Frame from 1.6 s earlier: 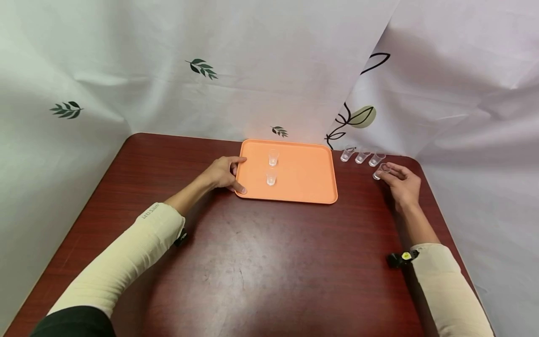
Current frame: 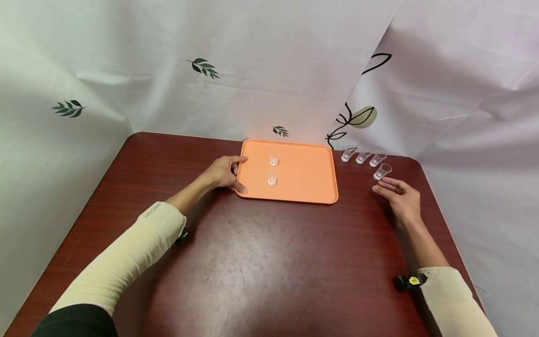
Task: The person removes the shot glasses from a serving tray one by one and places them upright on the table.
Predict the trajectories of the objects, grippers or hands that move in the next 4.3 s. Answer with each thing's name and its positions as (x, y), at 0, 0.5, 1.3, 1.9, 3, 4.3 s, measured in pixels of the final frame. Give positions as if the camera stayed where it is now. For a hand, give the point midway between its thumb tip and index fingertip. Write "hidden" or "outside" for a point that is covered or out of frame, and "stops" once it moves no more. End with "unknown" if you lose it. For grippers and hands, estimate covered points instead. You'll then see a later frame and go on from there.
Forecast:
right hand: (377, 182) (364, 179) (344, 169) (330, 165) (297, 161) (270, 154)

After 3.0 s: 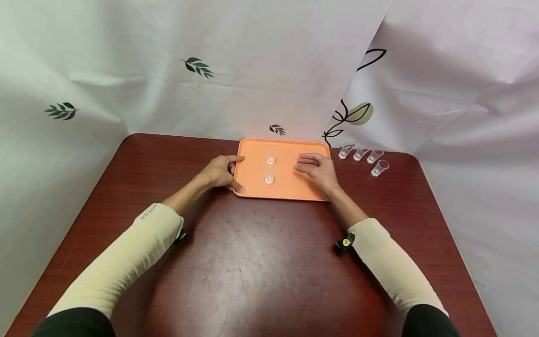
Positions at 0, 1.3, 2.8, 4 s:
clear shot glass: (271, 156) (274, 156) (291, 165) (339, 163)
right hand: (294, 160) (267, 153) (285, 161) (338, 159)

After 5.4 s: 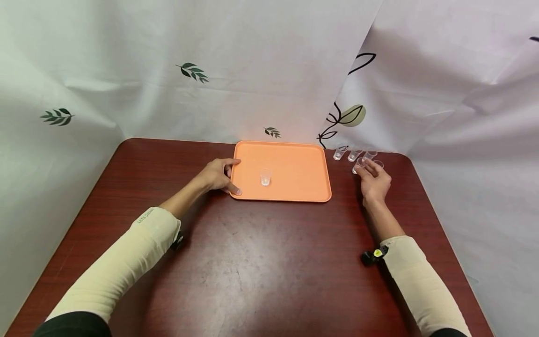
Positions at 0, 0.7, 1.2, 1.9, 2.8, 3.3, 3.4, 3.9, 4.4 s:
clear shot glass: (265, 179) (265, 179) (265, 179) (265, 179) (265, 179) (265, 179) (265, 179) (269, 176) (283, 176)
right hand: (359, 161) (359, 169) (348, 171) (314, 167) (278, 175) (264, 176) (263, 175) (261, 175) (278, 172)

